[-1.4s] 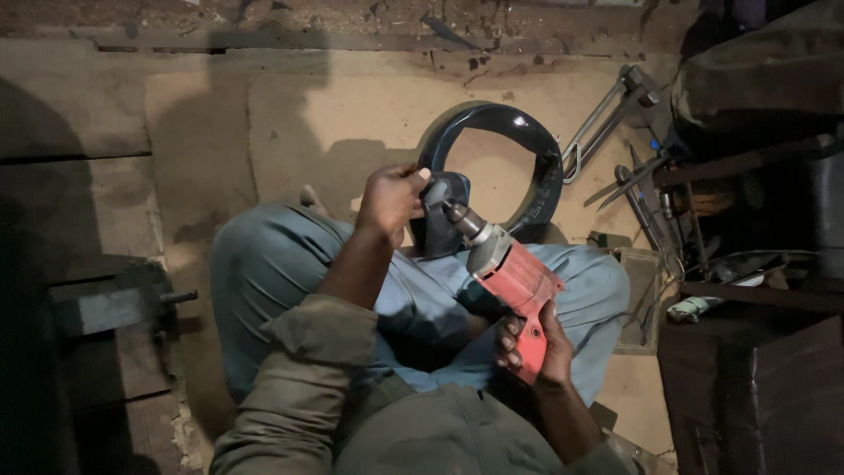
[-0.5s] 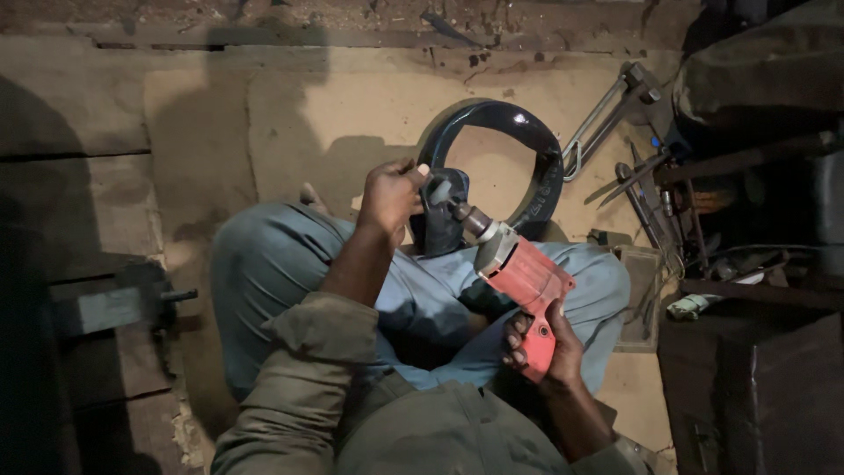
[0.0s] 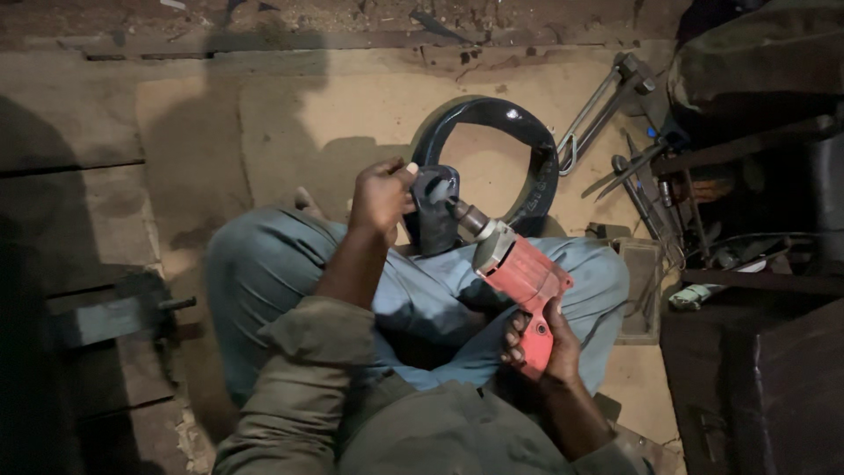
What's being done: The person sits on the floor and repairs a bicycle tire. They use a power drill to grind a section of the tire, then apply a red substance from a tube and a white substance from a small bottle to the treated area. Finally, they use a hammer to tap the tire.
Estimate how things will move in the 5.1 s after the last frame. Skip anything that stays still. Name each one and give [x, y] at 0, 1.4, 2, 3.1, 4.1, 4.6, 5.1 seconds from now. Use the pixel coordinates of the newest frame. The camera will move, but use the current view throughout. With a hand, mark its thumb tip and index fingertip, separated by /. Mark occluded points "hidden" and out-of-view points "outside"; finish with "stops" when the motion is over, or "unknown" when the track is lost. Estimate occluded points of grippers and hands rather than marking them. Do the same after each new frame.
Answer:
red power drill: [522, 273] [519, 267] [521, 270] [512, 262] stops
right hand: [562, 301]/[522, 322] [558, 291]/[517, 315] [561, 293]/[520, 317] [552, 285]/[511, 309] [551, 280]/[510, 304] [549, 285]/[508, 309] [550, 286]/[511, 312]

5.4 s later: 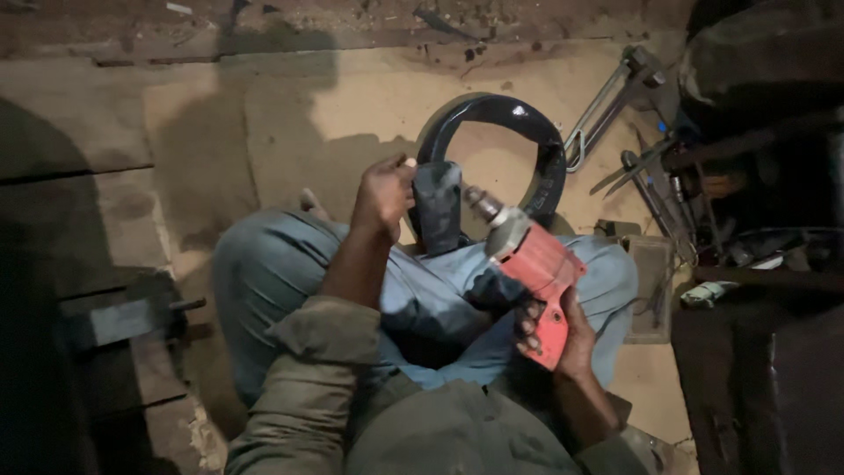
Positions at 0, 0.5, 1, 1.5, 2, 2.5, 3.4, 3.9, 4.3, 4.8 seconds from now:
red power drill: [538, 263] [523, 264] [521, 258] [517, 257] [527, 268] [524, 273] [523, 277] [528, 274] [516, 268] [527, 264]
left hand: [408, 166]/[407, 156] [414, 164]/[402, 149] [418, 168]/[404, 148] [416, 168]/[401, 151] [416, 168]/[403, 150] [413, 171]/[390, 147] [411, 174]/[384, 152] [411, 173]/[383, 150] [413, 170]/[388, 154] [414, 171]/[398, 149]
right hand: [576, 291]/[533, 311] [564, 290]/[524, 312] [562, 282]/[521, 304] [559, 282]/[517, 305] [568, 296]/[528, 318] [565, 303]/[525, 324] [562, 304]/[523, 328] [562, 302]/[524, 323] [552, 295]/[514, 318] [562, 291]/[524, 313]

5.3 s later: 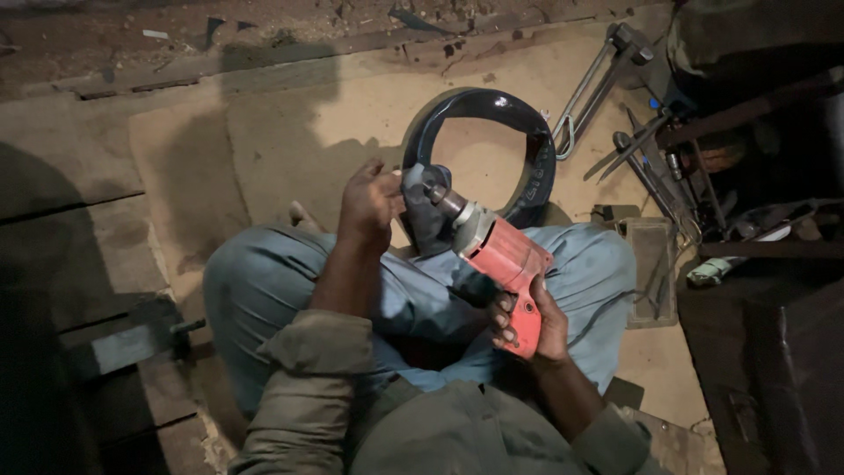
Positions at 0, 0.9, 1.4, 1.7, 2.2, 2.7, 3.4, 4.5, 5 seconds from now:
red power drill: [504, 256] [517, 254] [520, 261] [521, 268] [519, 258] [521, 263] [514, 269] [513, 271] [507, 264]
left hand: [391, 170]/[393, 157] [398, 173]/[393, 158] [393, 174]/[381, 160] [395, 172]/[382, 161] [396, 176]/[383, 163] [384, 171]/[379, 160] [397, 171]/[374, 153] [395, 173]/[374, 158] [399, 173]/[387, 156]
right hand: [544, 279]/[509, 305] [556, 279]/[521, 306] [559, 283]/[523, 312] [560, 290]/[524, 318] [559, 281]/[522, 308] [561, 286]/[526, 313] [554, 294]/[520, 322] [555, 294]/[520, 321] [547, 287]/[510, 313]

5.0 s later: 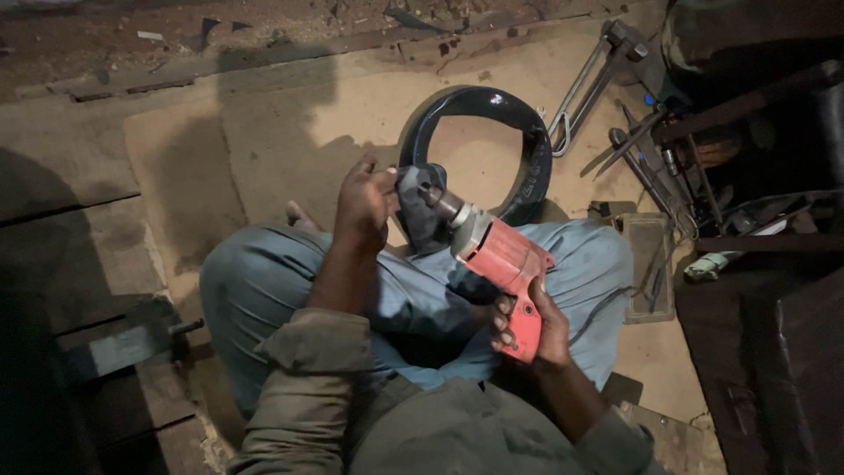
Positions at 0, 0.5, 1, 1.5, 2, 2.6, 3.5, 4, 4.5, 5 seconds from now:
red power drill: [504, 257] [501, 252] [506, 250] [503, 262] [508, 263] [503, 255] [507, 256] [509, 265] [521, 269] [712, 238]
black rubber inner tube: [426, 177] [425, 174] [425, 174] [423, 173] [422, 174] [426, 175] [431, 177] [430, 180] [433, 186] [454, 184]
left hand: [393, 166]/[381, 150] [390, 170]/[377, 153] [392, 171]/[379, 154] [385, 165]/[376, 150] [386, 165]/[376, 146] [391, 166]/[386, 150] [389, 165]/[393, 158] [395, 171]/[400, 157] [402, 176]/[396, 139] [418, 172]/[414, 132]
right hand: [545, 280]/[507, 307] [542, 275]/[507, 305] [546, 271]/[511, 299] [548, 280]/[514, 311] [548, 282]/[514, 312] [544, 277]/[507, 306] [545, 276]/[508, 305] [549, 282]/[512, 311] [561, 287]/[523, 314] [731, 279]/[673, 274]

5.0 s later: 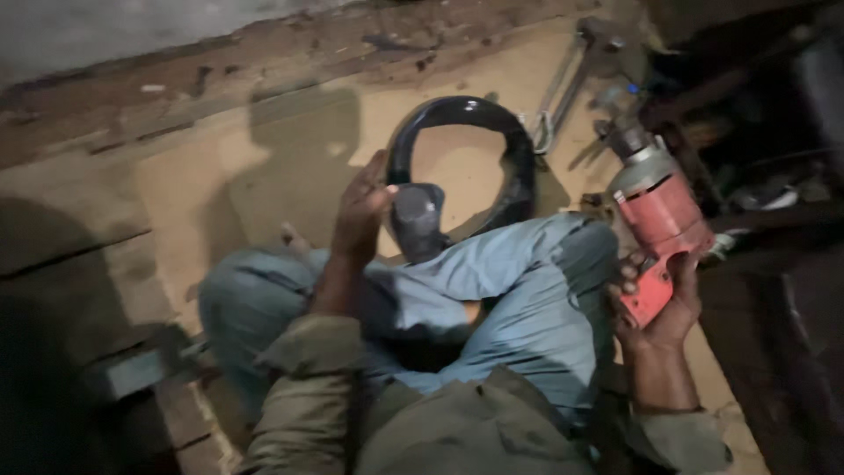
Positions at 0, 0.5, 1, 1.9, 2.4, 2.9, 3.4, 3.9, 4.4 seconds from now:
red power drill: [662, 218] outside outside outside outside stops
black rubber inner tube: [422, 199] [390, 214] [390, 208] [415, 204] [400, 202] [412, 209] [365, 223] [370, 220] [372, 221]
small box with hinged lid: [624, 251] [624, 251] [624, 251] [624, 251] [663, 232] [667, 247] stops
left hand: [386, 193]/[377, 156] [353, 200]/[350, 180] [352, 196]/[352, 185] [385, 199]/[382, 167] [362, 192]/[354, 185] [371, 204]/[363, 196] [331, 214]/[351, 217] [341, 213]/[362, 216] [343, 217]/[360, 213]
right hand: [693, 256]/[640, 258] [842, 198]/[800, 171] outside [612, 285]/[655, 254] [705, 250]/[712, 242] [622, 212]/[626, 203] [384, 210]/[386, 227] [396, 219]/[393, 231] [395, 221]/[391, 232]

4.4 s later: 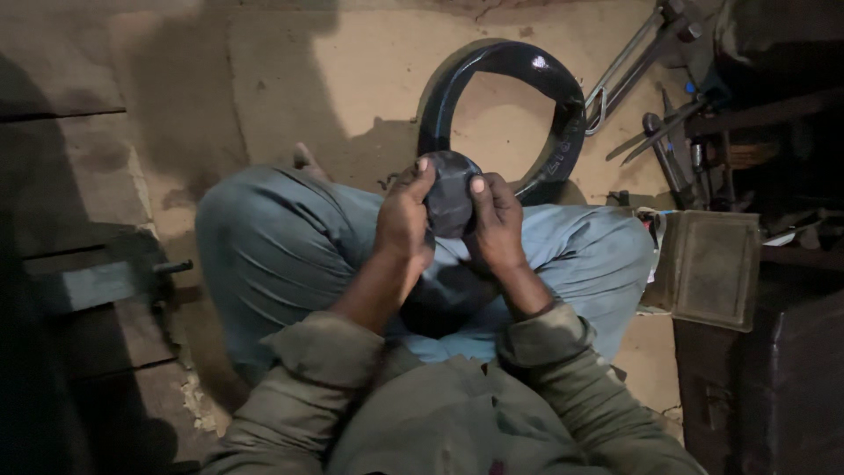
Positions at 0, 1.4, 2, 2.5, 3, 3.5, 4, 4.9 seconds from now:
black rubber inner tube: [452, 174] [456, 174] [479, 182] [476, 186] [497, 192] [479, 190] [483, 175] [468, 193]
red and white glue tube: [655, 251] [655, 251] [655, 251] [655, 251] [655, 251] [649, 241] [545, 201] [468, 170]
left hand: [423, 162]/[442, 162] [429, 163]/[448, 163] [444, 166]/[458, 180] [445, 162]/[452, 185] [454, 175]/[458, 193] [435, 164]/[435, 194] [433, 158]/[459, 188] [421, 150]/[443, 185]
right hand: [477, 182]/[466, 191] [477, 185]/[468, 193] [584, 198]/[592, 180] [636, 274]/[638, 278] [668, 290]/[669, 282] [654, 265]/[673, 270] [577, 231]/[587, 194] [527, 160]/[541, 164]

